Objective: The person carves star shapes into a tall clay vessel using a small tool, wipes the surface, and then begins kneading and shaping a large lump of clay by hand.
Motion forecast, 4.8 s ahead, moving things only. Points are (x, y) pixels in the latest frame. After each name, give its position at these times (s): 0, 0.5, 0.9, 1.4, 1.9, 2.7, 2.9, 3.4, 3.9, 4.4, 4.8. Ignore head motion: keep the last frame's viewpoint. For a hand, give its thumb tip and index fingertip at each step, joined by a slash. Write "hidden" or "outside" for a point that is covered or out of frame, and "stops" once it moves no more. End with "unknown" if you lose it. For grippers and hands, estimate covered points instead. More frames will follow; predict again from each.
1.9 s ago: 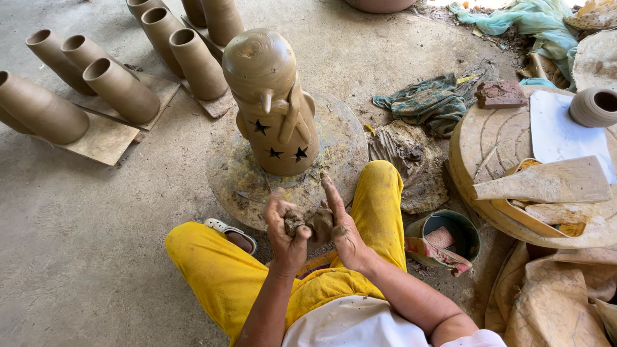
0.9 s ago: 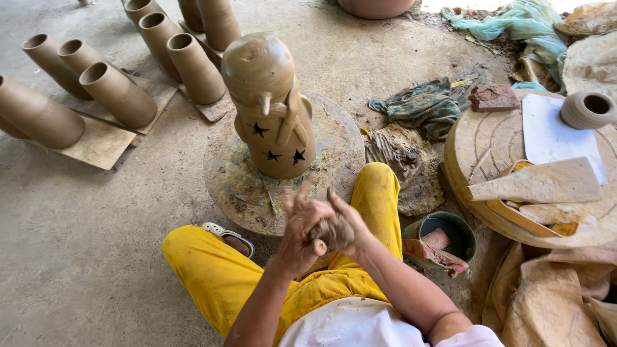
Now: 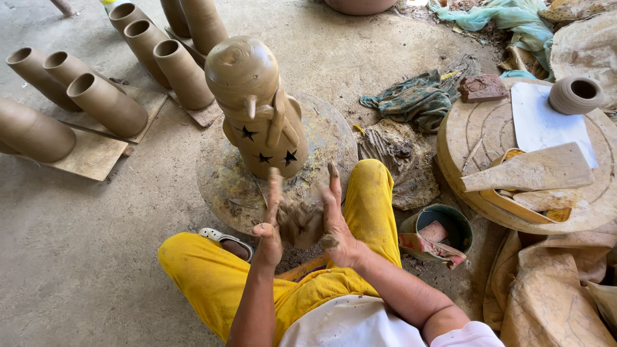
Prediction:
lump of wet clay: (301, 224) (304, 233) (318, 201) (297, 210) (310, 221) (292, 206) (289, 220) (299, 206) (295, 220) (284, 208) (302, 193)
left hand: (253, 232)/(274, 176) (289, 231)/(300, 220) (276, 223)/(266, 173) (265, 216)/(270, 179) (279, 229)/(313, 199) (306, 219)/(292, 183) (294, 210)/(287, 205) (319, 220)/(298, 179) (310, 223)/(293, 197) (309, 213)/(297, 204) (329, 215)/(268, 165)
right hand: (330, 243)/(317, 185) (304, 210)/(307, 174) (337, 176)/(325, 174) (316, 220)/(311, 196) (333, 205)/(329, 158) (294, 234)/(309, 197) (301, 255)/(302, 209) (299, 233)/(310, 205) (299, 262)/(290, 216) (298, 250)/(299, 214) (304, 220)/(305, 194)

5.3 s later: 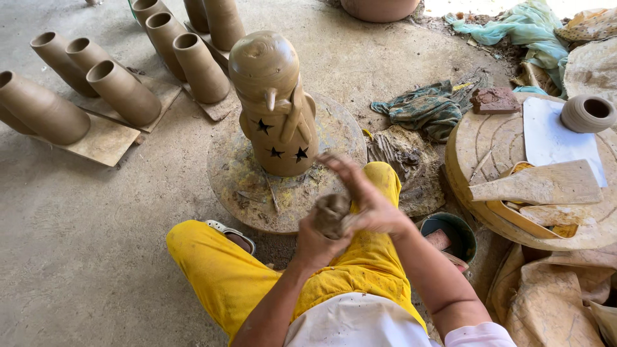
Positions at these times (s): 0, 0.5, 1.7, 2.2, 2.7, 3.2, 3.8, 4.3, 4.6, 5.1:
lump of wet clay: (332, 215) (332, 196) (331, 183) (319, 198) (315, 204) (327, 222) (329, 207) (320, 201) (309, 203) (319, 197)
left hand: (350, 234)/(342, 218) (355, 234)/(331, 200) (345, 212)/(303, 168) (331, 231)/(324, 181) (336, 248)/(306, 175) (344, 264)/(332, 189) (348, 253)/(334, 193) (345, 227)/(304, 179) (337, 228)/(319, 180) (347, 231)/(320, 177)
right hand: (340, 228)/(332, 159) (313, 189)/(323, 160) (316, 178)/(333, 158) (308, 207)/(306, 167) (301, 226)/(295, 189) (309, 227)/(306, 202) (306, 190)/(302, 171) (299, 176)/(295, 150) (280, 199)/(278, 180) (286, 181)/(280, 162)

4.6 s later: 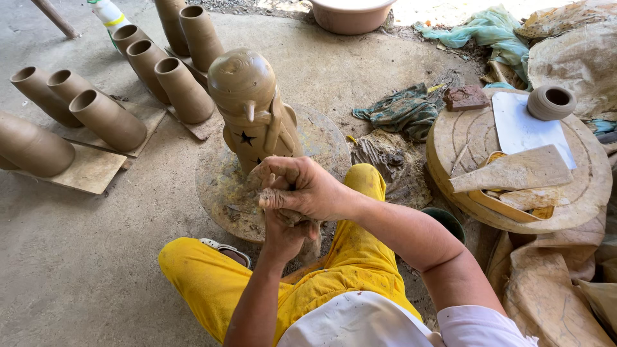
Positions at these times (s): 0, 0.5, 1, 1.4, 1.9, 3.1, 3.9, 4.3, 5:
lump of wet clay: (290, 207) (298, 201) (309, 196) (311, 193) (292, 191) (301, 192) (321, 182) (345, 153) (323, 81)
left hand: (320, 229)/(299, 185) (328, 231)/(300, 182) (335, 247)/(323, 199) (332, 247)/(323, 198) (315, 213)/(283, 189) (332, 227)/(310, 191) (325, 246)/(301, 188) (335, 218)/(316, 189) (250, 141)/(244, 118)
right hand: (260, 206)/(257, 188) (262, 186)/(256, 170) (270, 161)/(265, 154) (277, 150)/(270, 142) (265, 162)/(263, 137) (258, 159)/(252, 151) (313, 145)/(314, 123) (361, 102)/(369, 82) (376, 3)/(378, 1)

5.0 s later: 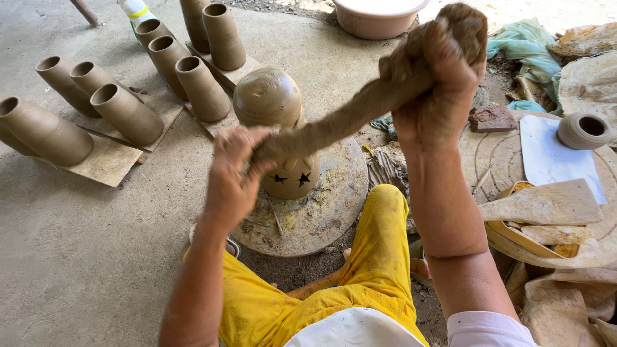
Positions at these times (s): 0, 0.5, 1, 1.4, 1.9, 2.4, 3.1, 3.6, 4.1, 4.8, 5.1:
lump of wet clay: (359, 108) (342, 68) (339, 69) (337, 70) (338, 71) (338, 71) (335, 70) (335, 68) (332, 67) (329, 78) (329, 79)
left hand: (271, 159)/(267, 135) (263, 113)/(264, 80) (268, 114)/(271, 82) (270, 111)/(265, 83) (268, 103)/(263, 91) (266, 102)/(260, 97) (272, 110)/(260, 67) (278, 112)/(257, 63) (288, 108)/(264, 51) (214, 181)/(187, 189) (253, 222)/(232, 225)
right hand: (434, 34)/(435, 30) outside (411, 5)/(403, 0) (413, 11)/(407, 8) (414, 16)/(407, 13) (417, 18)/(408, 15) (410, 16)/(402, 14) (404, 12)/(397, 8) (399, 12)/(392, 11) (394, 9)/(385, 14) (392, 13)/(385, 9)

